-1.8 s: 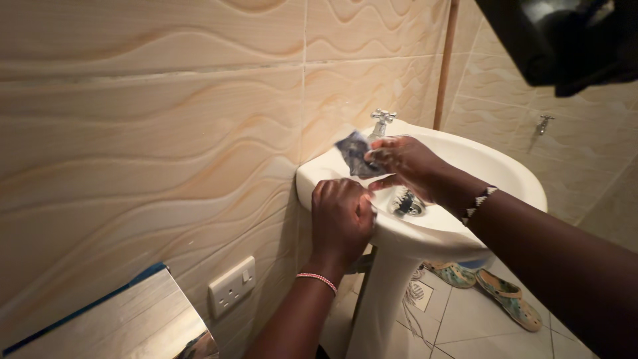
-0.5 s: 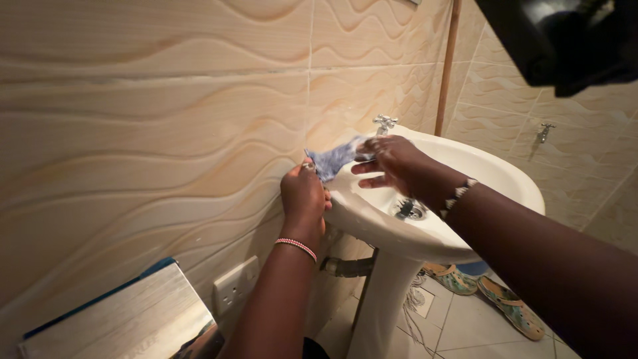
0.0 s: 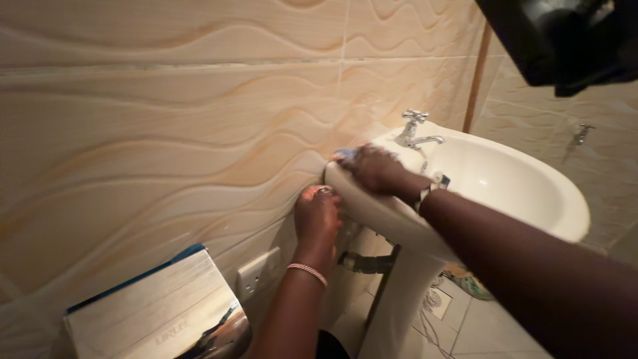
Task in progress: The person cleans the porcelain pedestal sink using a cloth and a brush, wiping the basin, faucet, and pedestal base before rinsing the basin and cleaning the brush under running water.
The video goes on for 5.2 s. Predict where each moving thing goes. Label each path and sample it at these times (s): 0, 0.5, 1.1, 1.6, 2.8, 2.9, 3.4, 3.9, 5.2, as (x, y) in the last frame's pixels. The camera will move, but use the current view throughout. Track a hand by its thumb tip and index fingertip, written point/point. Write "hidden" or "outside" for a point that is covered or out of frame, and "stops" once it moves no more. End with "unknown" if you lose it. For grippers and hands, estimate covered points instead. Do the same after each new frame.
blue cleaning cloth: (346, 156) (381, 156) (362, 155) (344, 202) (537, 255) (526, 262) (492, 228) (485, 229) (465, 233)
left hand: (329, 190)/(334, 191) (378, 190)/(377, 186) (391, 197)/(388, 194) (304, 185)/(318, 199) (419, 208)/(417, 211) (429, 215)/(422, 220) (413, 215)/(414, 206) (414, 220)/(415, 207) (422, 225)/(423, 215)
right hand: (353, 171)/(345, 155) (377, 166)/(367, 155) (365, 159)/(369, 146) (345, 180)/(345, 188) (520, 223)/(515, 238) (499, 224)/(512, 245) (485, 227)/(497, 241) (462, 224)/(467, 234) (435, 223)/(440, 232)

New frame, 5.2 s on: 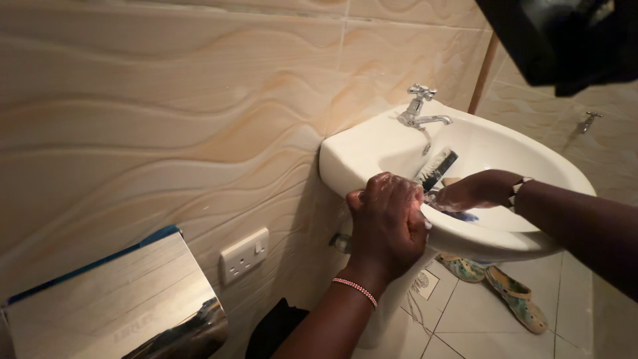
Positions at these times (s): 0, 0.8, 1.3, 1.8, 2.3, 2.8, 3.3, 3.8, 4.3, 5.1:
blue cleaning cloth: (460, 214) (427, 196) (397, 180) (393, 200) (383, 194) (435, 217) (520, 221) (540, 229) (538, 255) (465, 239)
left hand: (415, 208)/(416, 197) (364, 166)/(369, 166) (346, 175)/(350, 159) (339, 175)/(344, 161) (337, 182)/(350, 175) (416, 183)/(413, 179) (418, 194)/(415, 195) (449, 210)/(436, 207) (450, 211)/(436, 206) (435, 268)/(440, 203)
right hand: (428, 203)/(433, 213) (457, 185)/(431, 202) (410, 173)/(389, 172) (396, 200)/(389, 188) (379, 219)/(407, 207) (431, 213)/(432, 210) (511, 216)/(505, 210) (537, 235)/(578, 211) (618, 213)/(539, 194) (528, 222)/(481, 192)

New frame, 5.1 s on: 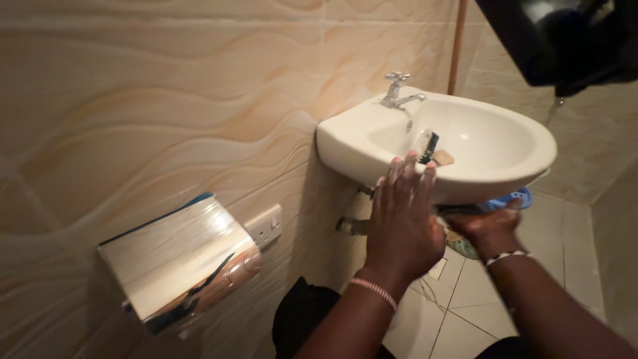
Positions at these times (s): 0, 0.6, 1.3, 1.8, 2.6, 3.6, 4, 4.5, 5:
blue cleaning cloth: (461, 210) (467, 198) (441, 213) (445, 203) (417, 207) (368, 157) (348, 136) hidden hidden
left hand: (430, 222)/(428, 166) (423, 187)/(462, 202) (388, 198)/(452, 207) (383, 184)/(455, 182) (367, 185)/(404, 163) (318, 129)/(315, 147) (376, 151)/(364, 137) (430, 167)/(428, 166) (359, 139)/(366, 125)
right hand: (513, 188)/(470, 167) (524, 139)/(467, 135) (472, 218)/(462, 219) (494, 195)/(461, 196) (538, 149)/(515, 160) (436, 166)/(449, 189) (438, 166)/(446, 190) (445, 163)/(448, 159) (374, 163)/(393, 175)

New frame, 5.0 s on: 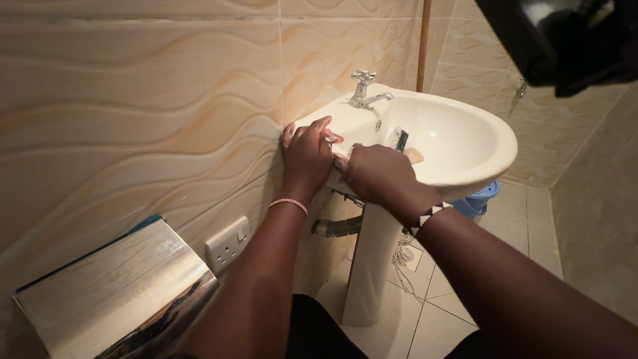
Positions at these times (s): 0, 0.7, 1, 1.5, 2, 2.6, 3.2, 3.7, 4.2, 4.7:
blue cleaning cloth: hidden hidden (461, 172) (427, 195) (397, 166) (402, 172) hidden hidden hidden (377, 165)
left hand: (324, 135)/(331, 120) (391, 144)/(378, 166) (387, 144)/(375, 165) (386, 145)/(374, 167) (383, 155)/(376, 168) (380, 159)/(369, 167) (382, 158)/(370, 165) (376, 161)/(374, 145) (375, 157)/(390, 135) (368, 142)/(378, 154)
right hand: (340, 159)/(360, 170) (413, 168)/(417, 171) (472, 154)/(459, 170) (432, 168)/(429, 170) (398, 163)/(404, 173) (405, 162)/(423, 178) (406, 168)/(416, 174) (401, 170)/(403, 178) (387, 164)/(385, 170) (373, 165)/(393, 180)

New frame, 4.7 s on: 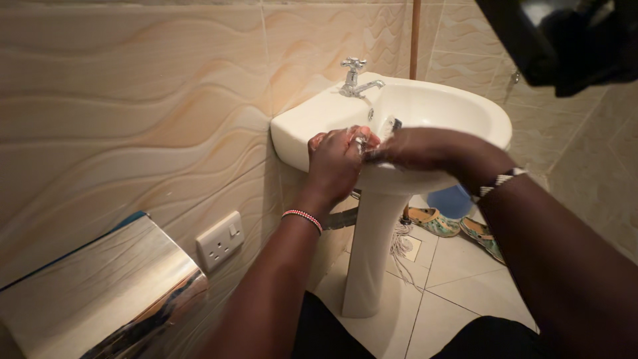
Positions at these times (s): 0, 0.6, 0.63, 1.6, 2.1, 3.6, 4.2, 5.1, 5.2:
blue cleaning cloth: (372, 158) hidden hidden (379, 184) (376, 187) (387, 173) (359, 164) (421, 175) (417, 174)
left hand: (362, 133)/(373, 146) (370, 145)/(375, 149) (372, 146)/(375, 148) (370, 146)/(369, 148) (369, 143)/(366, 147) (365, 148)/(357, 149) (361, 159)/(363, 182) (409, 188)/(413, 199) (386, 186)/(393, 191)
right hand: (367, 157)/(388, 172) (379, 197)/(392, 178) (378, 197)/(391, 180) (380, 193)/(405, 177) (374, 191)/(399, 174) (388, 185)/(384, 167) (379, 148)/(373, 147) (426, 150)/(427, 160) (415, 150)/(419, 163)

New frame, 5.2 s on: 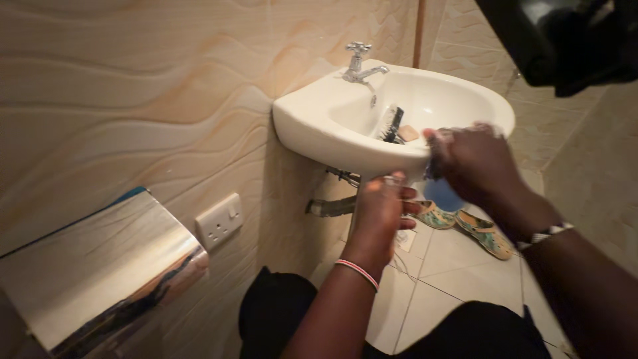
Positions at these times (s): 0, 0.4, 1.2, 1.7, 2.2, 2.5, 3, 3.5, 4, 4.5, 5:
blue cleaning cloth: (434, 164) (361, 154) (395, 165) (412, 206) (448, 174) stops
chrome cross tap handle: (358, 48) (358, 48) (358, 48) (344, 95) (317, 145) (343, 94) stops
left hand: (398, 176)/(405, 182) (335, 146)/(332, 142) (341, 114)/(335, 98) (338, 145)/(320, 120) (319, 141)/(310, 160) (349, 137)/(334, 143) (358, 161)/(363, 153) (355, 145)/(362, 132) (341, 70)/(344, 65) (377, 147)/(385, 141) (373, 151)/(379, 136)
right hand: (430, 139)/(433, 154) (353, 138)/(384, 164) (389, 169)/(397, 172) (413, 191)/(404, 192) (394, 195)/(389, 195) (378, 160)/(376, 169) (375, 127)/(374, 133) (373, 118)/(370, 121) (366, 64)/(361, 62) (391, 130)/(387, 132) (376, 127)/(376, 136)

